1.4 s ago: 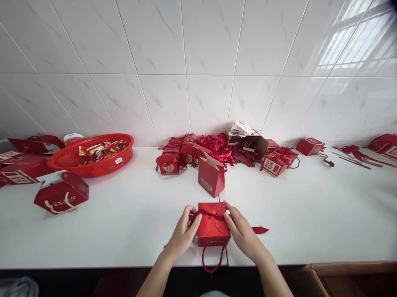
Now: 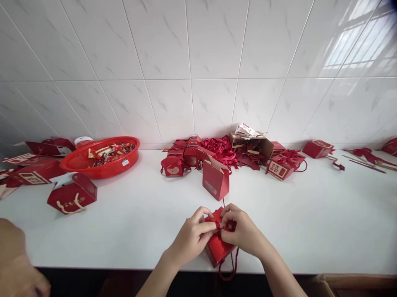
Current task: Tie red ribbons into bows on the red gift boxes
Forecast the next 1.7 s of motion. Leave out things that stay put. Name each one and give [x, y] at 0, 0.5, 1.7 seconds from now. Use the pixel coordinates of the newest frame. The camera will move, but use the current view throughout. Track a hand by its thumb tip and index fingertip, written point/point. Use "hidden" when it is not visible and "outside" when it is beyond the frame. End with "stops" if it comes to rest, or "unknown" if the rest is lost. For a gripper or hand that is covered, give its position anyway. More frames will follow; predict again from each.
red gift box with cord handle: [220, 238] [216, 232] [273, 196]
red satin ribbon: [219, 225] [215, 223] [281, 188]
left hand: [212, 226]/[221, 234] [203, 223]/[206, 230] [206, 224]/[203, 209]
right hand: [224, 231]/[224, 234] [235, 223]/[235, 225] [279, 214]/[327, 219]

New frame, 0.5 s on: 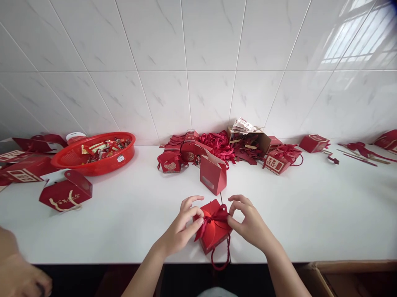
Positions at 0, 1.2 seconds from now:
red gift box with cord handle: [213, 226] [269, 190]
red satin ribbon: [212, 218] [277, 182]
left hand: [200, 218]/[203, 224] [203, 219]/[200, 205]
right hand: [232, 217]/[232, 219] [275, 208]/[321, 211]

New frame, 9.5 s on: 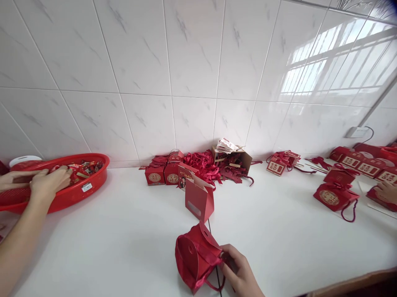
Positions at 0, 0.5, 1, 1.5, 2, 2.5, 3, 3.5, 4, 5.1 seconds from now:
red gift box with gold emblem: [197, 257] [197, 258] [195, 264] [202, 266] [202, 266] [202, 266] [202, 266] [204, 259] [199, 263] [200, 262]
red satin ribbon: [208, 257] [210, 257] [210, 264] [225, 270] [215, 253] outside outside [196, 265] [191, 275] [195, 255]
right hand: [219, 259]/[214, 254] [220, 260]/[216, 256] [222, 266]/[218, 259] [239, 276]/[244, 296] [274, 254]/[277, 275] [235, 291]/outside [210, 290]/outside [214, 260]/[206, 249] [212, 262]/[203, 251] [208, 247]/[206, 260]

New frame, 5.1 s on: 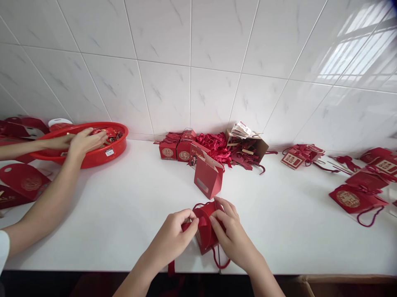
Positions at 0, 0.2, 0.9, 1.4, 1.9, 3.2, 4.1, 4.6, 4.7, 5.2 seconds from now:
red gift box with gold emblem: [208, 226] [213, 225] [215, 228] [206, 247] [206, 245] [205, 239] [209, 235] stops
red satin ribbon: [200, 221] [190, 221] [198, 204] [215, 226] [211, 224] [251, 221] [228, 227] [216, 224] [217, 222] [220, 224]
left hand: [198, 218]/[193, 232] [199, 211]/[197, 217] [189, 189]/[190, 198] [213, 219]/[210, 231] [207, 217]/[205, 228] [189, 231]/[182, 246] [176, 228]/[176, 235] [184, 239]/[184, 224] [181, 236]/[181, 218] [162, 211]/[162, 208]
right hand: [213, 217]/[209, 227] [222, 211]/[219, 222] [223, 220]/[225, 209] [218, 228]/[219, 230] [219, 229]/[218, 223] [310, 212]/[308, 220] [263, 223]/[262, 222] [238, 232]/[231, 226] [243, 229]/[238, 220] [263, 217]/[260, 215]

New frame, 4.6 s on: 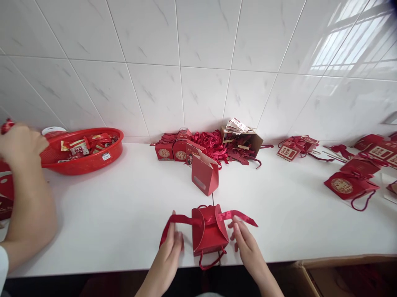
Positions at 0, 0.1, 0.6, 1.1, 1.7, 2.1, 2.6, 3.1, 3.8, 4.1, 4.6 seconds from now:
red satin ribbon: [214, 219] [215, 217] [216, 218] [207, 202] [205, 205] [208, 191] [205, 207] [201, 203] [206, 219] stops
left hand: [183, 235]/[183, 221] [180, 233]/[180, 216] [159, 210]/[159, 206] [187, 181]/[193, 174] [183, 174]/[195, 176] [209, 191]/[203, 212] [202, 198]/[189, 226] [200, 207]/[212, 211] [155, 229]/[153, 229] [193, 217]/[188, 213] [193, 216]/[185, 220]
right hand: [234, 224]/[228, 219] [239, 221]/[234, 213] [256, 208]/[254, 206] [238, 177]/[232, 176] [240, 170]/[232, 177] [209, 196]/[200, 197] [221, 203]/[203, 203] [225, 200]/[207, 196] [254, 215]/[260, 201] [227, 214]/[224, 200] [230, 212]/[232, 207]

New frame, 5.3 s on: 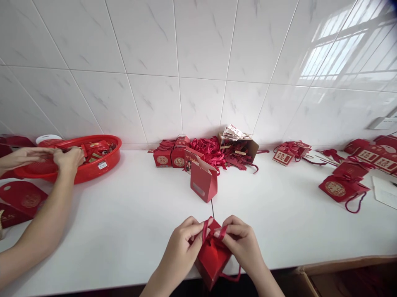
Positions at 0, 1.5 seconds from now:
red gift box with gold emblem: [213, 257] [211, 237]
left hand: [207, 228]/[212, 240] [201, 228]/[198, 237]
right hand: [215, 230]/[215, 240] [231, 226]/[235, 230]

